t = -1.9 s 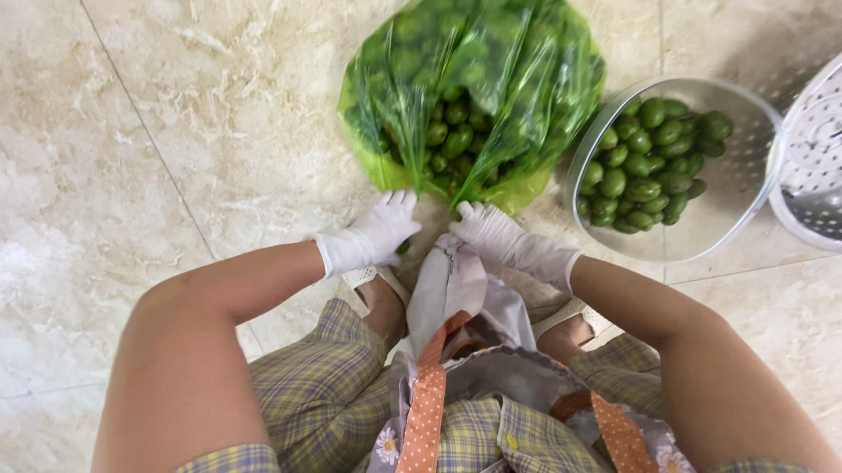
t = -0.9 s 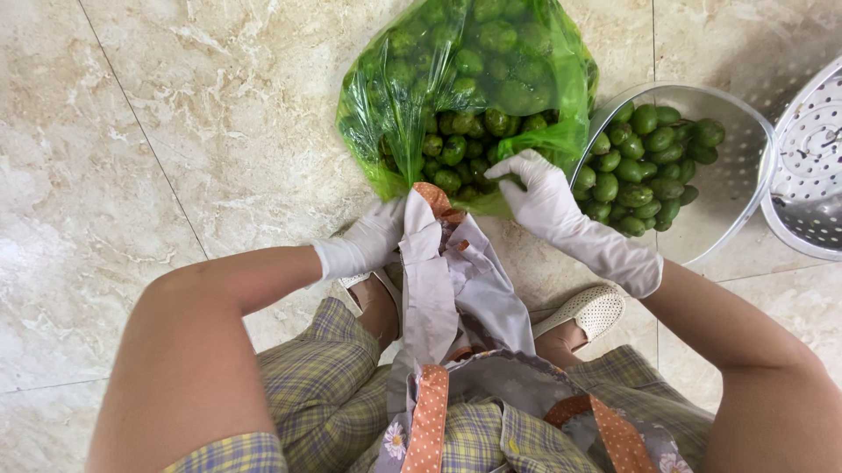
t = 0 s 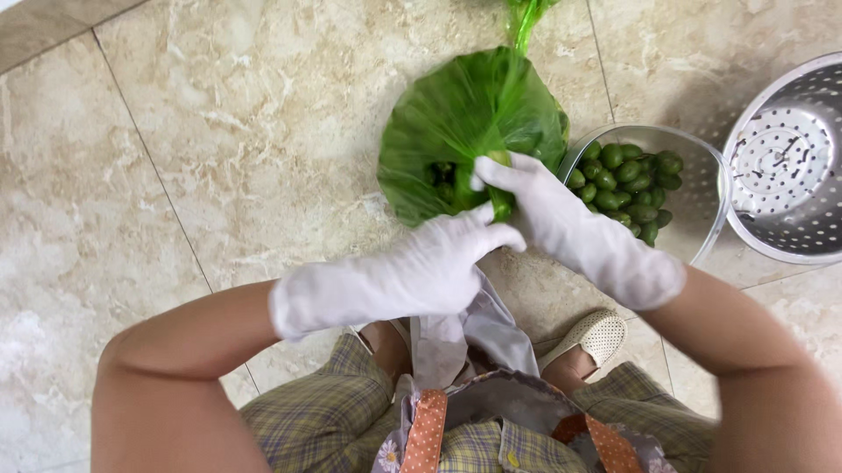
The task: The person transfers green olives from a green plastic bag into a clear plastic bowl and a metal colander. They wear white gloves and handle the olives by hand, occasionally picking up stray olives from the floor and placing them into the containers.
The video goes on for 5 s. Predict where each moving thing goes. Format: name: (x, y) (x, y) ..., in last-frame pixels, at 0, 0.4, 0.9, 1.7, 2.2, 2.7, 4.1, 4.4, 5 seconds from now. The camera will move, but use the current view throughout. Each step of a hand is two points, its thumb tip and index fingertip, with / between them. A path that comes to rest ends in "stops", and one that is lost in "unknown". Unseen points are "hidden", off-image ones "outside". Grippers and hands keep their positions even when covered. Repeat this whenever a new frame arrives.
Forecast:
green plastic bag of olives: (471, 134) (493, 184) (506, 167) (729, 223) (798, 228) (631, 194) (663, 179) (671, 168) (601, 135)
left hand: (473, 259)/(517, 236) (459, 149)/(486, 126) (419, 57)/(441, 52) outside outside (618, 213)/(632, 101) (622, 184)/(658, 156) (639, 161)/(682, 126) (495, 146)/(518, 96)
right hand: (490, 163)/(476, 185) (509, 255)/(517, 261) (604, 207)/(604, 237) (737, 197)/(772, 151) (708, 153)/(716, 119) (747, 134)/(744, 107) (748, 99)/(726, 93) (766, 99)/(746, 92) (817, 171)/(833, 145)

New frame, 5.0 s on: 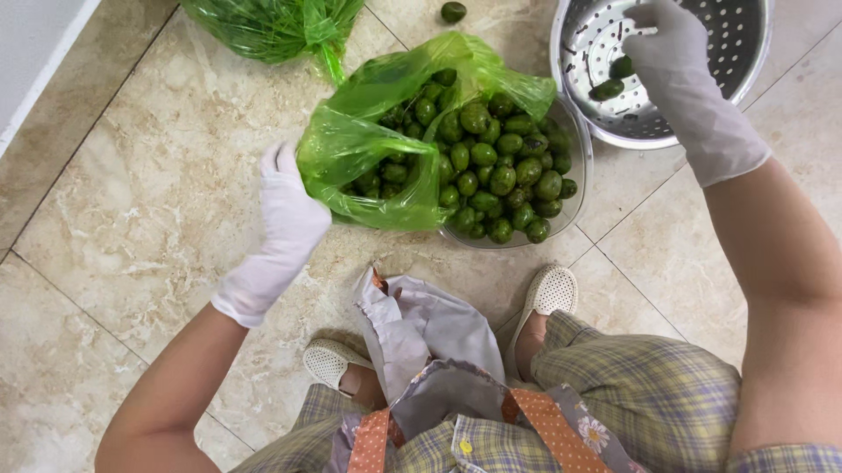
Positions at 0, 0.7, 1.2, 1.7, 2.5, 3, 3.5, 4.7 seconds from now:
green plastic bag of olives: (401, 131) (388, 138) (387, 141) (379, 134) (387, 130) (387, 134) (385, 122) (371, 150)
single green olive: (624, 66) (585, 83) hidden hidden hidden hidden hidden hidden
left hand: (318, 190)/(305, 145) (401, 216)/(403, 214) (410, 232)/(411, 230) (381, 240)/(385, 236) (416, 180)/(372, 105) (416, 176)/(374, 109) (420, 170)/(370, 97) (403, 178)/(328, 119)
right hand: (621, 46)/(623, 16) (593, 105)/(610, 77) (530, 99)/(537, 90) (478, 37)/(492, 59) outside unknown

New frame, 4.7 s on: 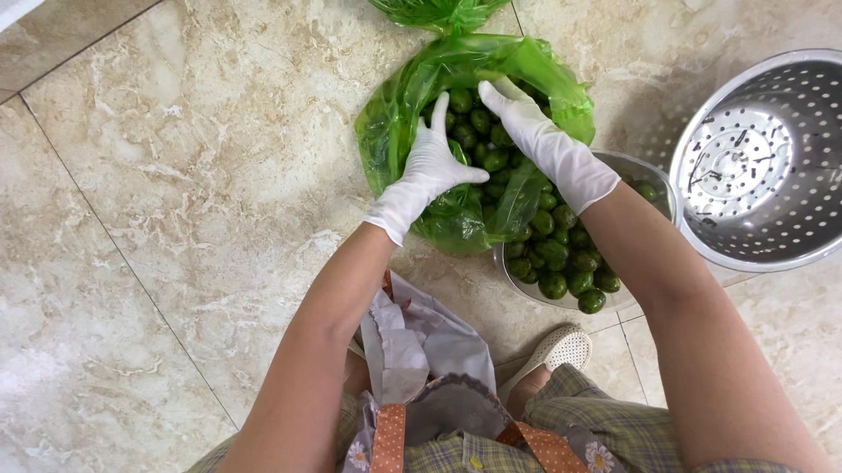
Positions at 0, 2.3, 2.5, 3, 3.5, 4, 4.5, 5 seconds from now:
green plastic bag of olives: (467, 138) (469, 127) (462, 122) (457, 136) (468, 149) (468, 149) (456, 143) (441, 140)
handful of green olives: hidden hidden hidden hidden (438, 179) (598, 228) hidden hidden
left hand: (485, 178)/(438, 88) (461, 162)/(468, 157) (389, 202)/(395, 188) (447, 196)/(398, 127) (464, 200)/(436, 127) (558, 263)/(600, 179) (478, 202)/(487, 179) (360, 216)/(358, 216)
right hand: (481, 88)/(482, 76) (610, 73)/(600, 66) (495, 162)/(464, 153) (495, 114)/(512, 109) (420, 140)/(422, 136) (588, 245)/(580, 203) (603, 258)/(588, 232) (477, 178)/(473, 131)

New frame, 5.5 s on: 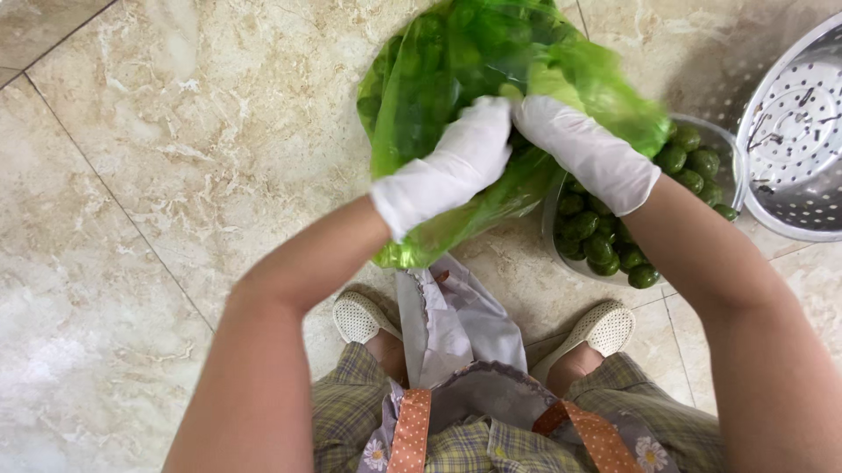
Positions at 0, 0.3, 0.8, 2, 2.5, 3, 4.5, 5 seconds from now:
green plastic bag of olives: (480, 118) (471, 118) (462, 121) (462, 121) (462, 121) (441, 126) (451, 127) (452, 130)
left hand: (508, 161)/(492, 113) (455, 162)/(419, 80) (464, 152)/(434, 71) (575, 191)/(611, 162) (374, 139)/(383, 96) (327, 128)/(348, 89) (428, 178)/(438, 76) (454, 175)/(423, 72)
right hand: (510, 102)/(537, 75) (508, 71)/(525, 70) (456, 83)/(454, 94) (757, 184)/(790, 145) (479, 158)/(531, 33) (559, 89)/(539, 71) (471, 231)/(462, 208) (490, 78)/(470, 83)

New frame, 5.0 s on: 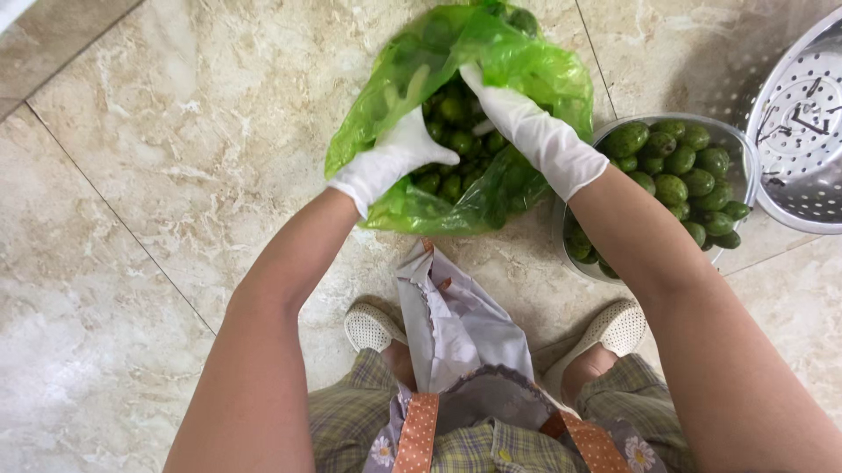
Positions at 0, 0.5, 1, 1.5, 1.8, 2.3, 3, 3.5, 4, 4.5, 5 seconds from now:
green plastic bag of olives: (458, 118) (458, 118) (458, 118) (458, 118) (461, 130) (475, 124) (487, 115) (445, 111) (455, 109) (451, 126) (451, 126)
handful of green olives: (454, 125) (467, 160) (650, 229) (644, 190) hidden hidden hidden hidden hidden hidden hidden
left hand: (459, 161)/(424, 60) (498, 200)/(467, 104) (619, 261)/(667, 176) (590, 233)/(630, 164) (622, 236)/(668, 192) (560, 211)/(581, 179) (427, 224)/(434, 213) (456, 238)/(450, 225) (431, 153)/(421, 129) (440, 203)/(427, 112) (475, 211)/(453, 134)
right hand: (491, 64)/(472, 72) (464, 140)/(471, 121) (630, 235)/(679, 179) (658, 187)/(699, 140) (660, 143)/(663, 139) (659, 126)/(665, 117) (697, 42)/(701, 30) (498, 174)/(483, 164) (469, 180)/(448, 162) (455, 127)/(464, 111) (460, 176)/(473, 138)

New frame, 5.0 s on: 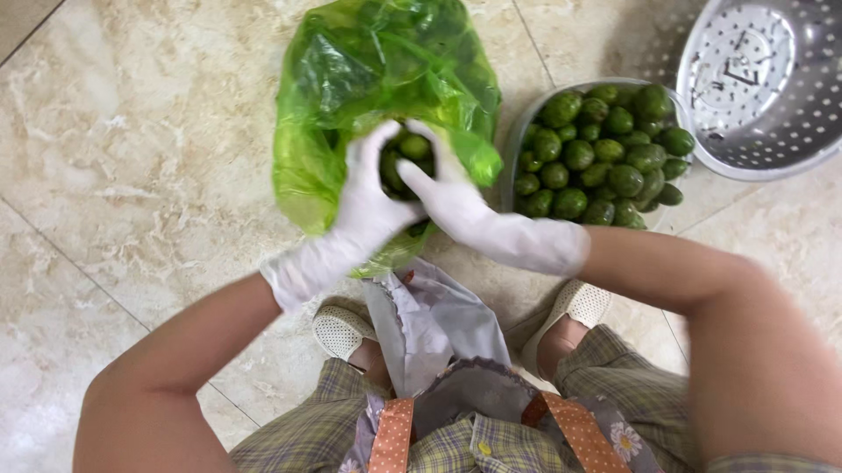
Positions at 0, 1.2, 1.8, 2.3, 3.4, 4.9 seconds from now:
handful of green olives: (408, 160) (598, 158) hidden hidden hidden hidden
handful of green olives: hidden hidden hidden (399, 171) (387, 180) (607, 113)
left hand: (430, 203)/(395, 128) (553, 149)/(550, 101) (432, 173)/(436, 147) (356, 195)/(327, 180) (402, 209)/(372, 141) (592, 138)/(602, 92)
right hand: (410, 170)/(418, 129) (653, 163)/(673, 101) (725, 110)/(719, 70) (448, 164)/(445, 141) (407, 200)/(387, 143) (636, 103)/(637, 66)

